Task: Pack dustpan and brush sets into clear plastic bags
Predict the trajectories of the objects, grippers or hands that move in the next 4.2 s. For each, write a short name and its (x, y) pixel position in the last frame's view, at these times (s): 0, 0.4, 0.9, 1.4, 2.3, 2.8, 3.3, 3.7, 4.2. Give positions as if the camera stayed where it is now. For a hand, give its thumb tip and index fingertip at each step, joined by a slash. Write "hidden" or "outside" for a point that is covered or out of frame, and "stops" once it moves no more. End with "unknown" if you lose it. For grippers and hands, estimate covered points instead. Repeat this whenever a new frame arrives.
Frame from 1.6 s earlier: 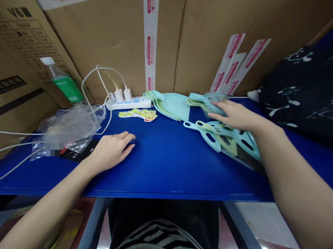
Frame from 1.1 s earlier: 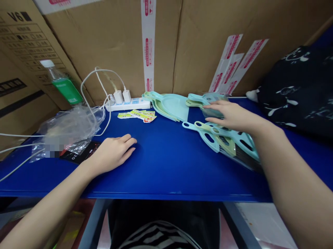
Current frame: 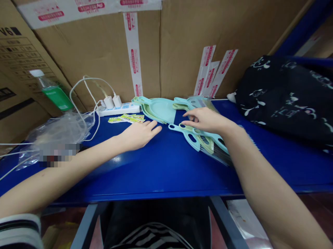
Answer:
light blue dustpan: (161, 110) (163, 107) (163, 109) (156, 111) (145, 152) (142, 159) (142, 157) (148, 154) (150, 157)
light blue hand brush: (222, 143) (222, 143) (226, 143) (221, 125) (177, 138) (149, 147) (142, 150) (147, 150) (147, 154)
left hand: (148, 133)/(157, 129) (159, 120)/(159, 123) (159, 119)/(159, 122) (154, 121)/(153, 124) (149, 175)/(151, 174) (148, 179)/(156, 177) (148, 177)/(158, 176) (145, 169)/(153, 167) (142, 172)/(143, 149)
right hand: (182, 122)/(182, 119) (190, 136)/(187, 129) (190, 134)/(196, 129) (180, 132)/(183, 129) (141, 149)/(141, 145) (117, 148)/(117, 141) (120, 145)/(114, 140) (143, 149)/(133, 142) (141, 154)/(131, 143)

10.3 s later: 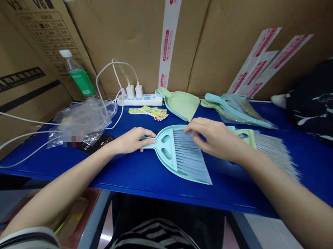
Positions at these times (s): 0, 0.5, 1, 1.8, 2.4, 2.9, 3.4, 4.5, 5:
right hand: (193, 133)/(184, 137) (186, 141)/(183, 144) (189, 138)/(188, 142) (193, 131)/(186, 136) (193, 133)/(184, 138) (185, 142)/(184, 145) (192, 136)/(185, 140) (186, 139)/(185, 145) (187, 140)/(185, 143)

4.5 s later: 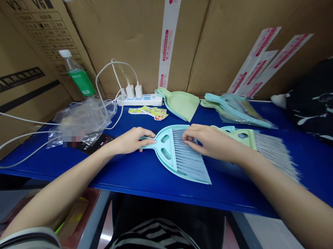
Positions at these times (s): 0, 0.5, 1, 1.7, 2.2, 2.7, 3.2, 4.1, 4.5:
right hand: (186, 139)/(185, 145) (187, 139)/(185, 143) (193, 138)/(188, 141) (194, 131)/(191, 138) (194, 132)/(195, 138) (195, 132)/(197, 138) (196, 130)/(198, 136) (196, 129)/(196, 134) (197, 129)/(196, 135)

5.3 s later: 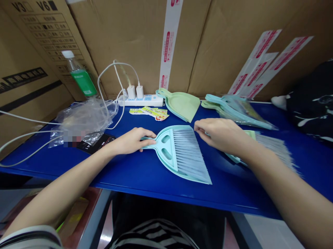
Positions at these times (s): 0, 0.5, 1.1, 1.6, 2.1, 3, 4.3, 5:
light blue dustpan: (180, 157) (180, 157) (180, 157) (180, 157) (180, 157) (180, 160) (173, 159) (174, 159)
yellow label card: (157, 113) (157, 113) (157, 113) (157, 113) (157, 113) (157, 113) (160, 116) (185, 142)
left hand: (157, 143)/(157, 146) (157, 143)/(156, 146) (157, 143)/(157, 146) (157, 143)/(157, 146) (157, 143)/(156, 146) (154, 139)/(161, 143) (147, 139)/(154, 145) (147, 140)/(157, 145)
right hand: (199, 129)/(198, 136) (194, 133)/(194, 139) (192, 135)/(190, 141) (198, 130)/(197, 136) (198, 130)/(197, 136) (177, 146)/(170, 131) (175, 119)/(175, 124) (195, 161)/(180, 160)

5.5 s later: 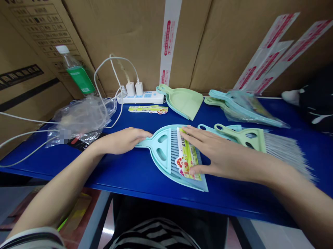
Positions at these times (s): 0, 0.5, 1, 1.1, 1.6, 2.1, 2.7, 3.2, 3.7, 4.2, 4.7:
light blue dustpan: (174, 159) (174, 159) (174, 159) (174, 159) (174, 159) (174, 159) (178, 161) (180, 162) (180, 162) (184, 158) (204, 149)
light blue hand brush: (169, 150) (169, 150) (169, 150) (169, 150) (169, 150) (169, 150) (173, 151) (175, 153) (175, 152) (179, 148) (196, 139)
yellow label card: (188, 155) (190, 155) (189, 156) (188, 156) (187, 156) (187, 156) (192, 158) (194, 159) (195, 159) (197, 156) (219, 147)
clear plastic bag: (82, 118) (82, 118) (82, 118) (82, 118) (82, 118) (82, 118) (82, 118) (82, 118) (78, 116) (98, 123) (123, 133)
light blue hand brush: (233, 129) (233, 129) (233, 129) (233, 129) (241, 160) (250, 159) (247, 134) stops
light green hand brush: (257, 140) (257, 140) (257, 140) (257, 140) (259, 135) (268, 133) (280, 151) stops
left hand: (147, 139)/(155, 145) (147, 139)/(155, 145) (147, 139)/(156, 145) (147, 139)/(156, 145) (147, 139)/(155, 146) (148, 139)/(155, 146) (150, 139)/(159, 144) (141, 126)/(146, 127) (110, 115)/(105, 117) unknown
right hand: (187, 171)/(175, 134) (187, 145)/(180, 133) (186, 141)/(180, 132) (186, 140)/(181, 131) (204, 130)/(189, 125) (224, 132)/(197, 127) (189, 128)/(179, 128) (186, 126)/(179, 129) (185, 125)/(183, 133) (194, 120)/(189, 130) (207, 111)/(204, 120)

